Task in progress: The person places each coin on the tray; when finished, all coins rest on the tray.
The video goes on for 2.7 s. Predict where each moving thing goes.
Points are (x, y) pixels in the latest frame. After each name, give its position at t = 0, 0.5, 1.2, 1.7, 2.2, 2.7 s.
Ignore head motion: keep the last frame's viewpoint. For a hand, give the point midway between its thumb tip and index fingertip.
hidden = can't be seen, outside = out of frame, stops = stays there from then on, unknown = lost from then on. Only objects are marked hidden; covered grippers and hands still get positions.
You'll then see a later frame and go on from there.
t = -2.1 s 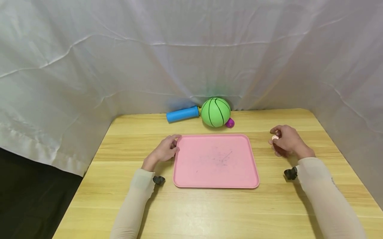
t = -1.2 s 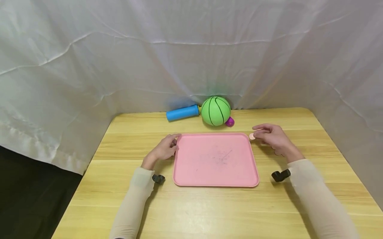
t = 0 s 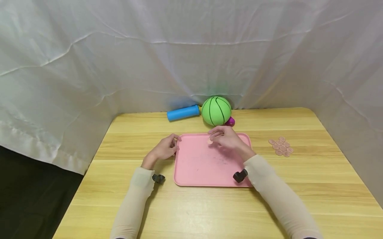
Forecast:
small pink coin: (210, 141) (199, 145) (187, 146) stops
right hand: (210, 136) (199, 139) (188, 141) (187, 142) (191, 141) (205, 141)

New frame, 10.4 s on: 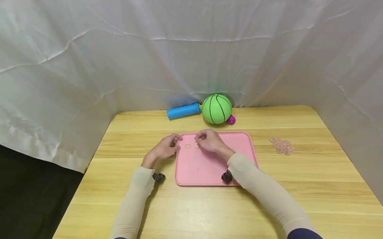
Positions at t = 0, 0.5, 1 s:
right hand: (197, 140) (205, 137) (220, 136)

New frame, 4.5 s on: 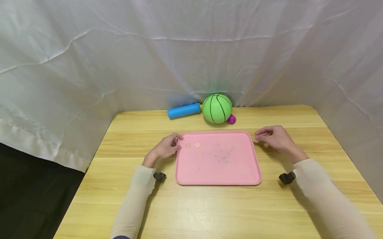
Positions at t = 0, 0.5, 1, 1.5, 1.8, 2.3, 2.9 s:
small pink coin: (256, 139) (236, 142) (221, 145) (211, 144) (207, 144) stops
right hand: (256, 136) (238, 138) (223, 141) (212, 139) (207, 140) (208, 139) (218, 136)

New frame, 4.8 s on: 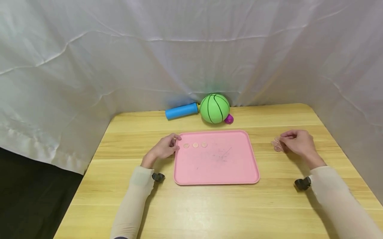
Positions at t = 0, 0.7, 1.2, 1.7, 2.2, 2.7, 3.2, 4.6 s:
small pink coin: hidden (284, 141) (284, 141) (284, 141) (283, 140) (273, 136) (259, 134) (215, 142)
right hand: (281, 137) (287, 139) (287, 140) (285, 142) (283, 138) (274, 133) (260, 132) (215, 139)

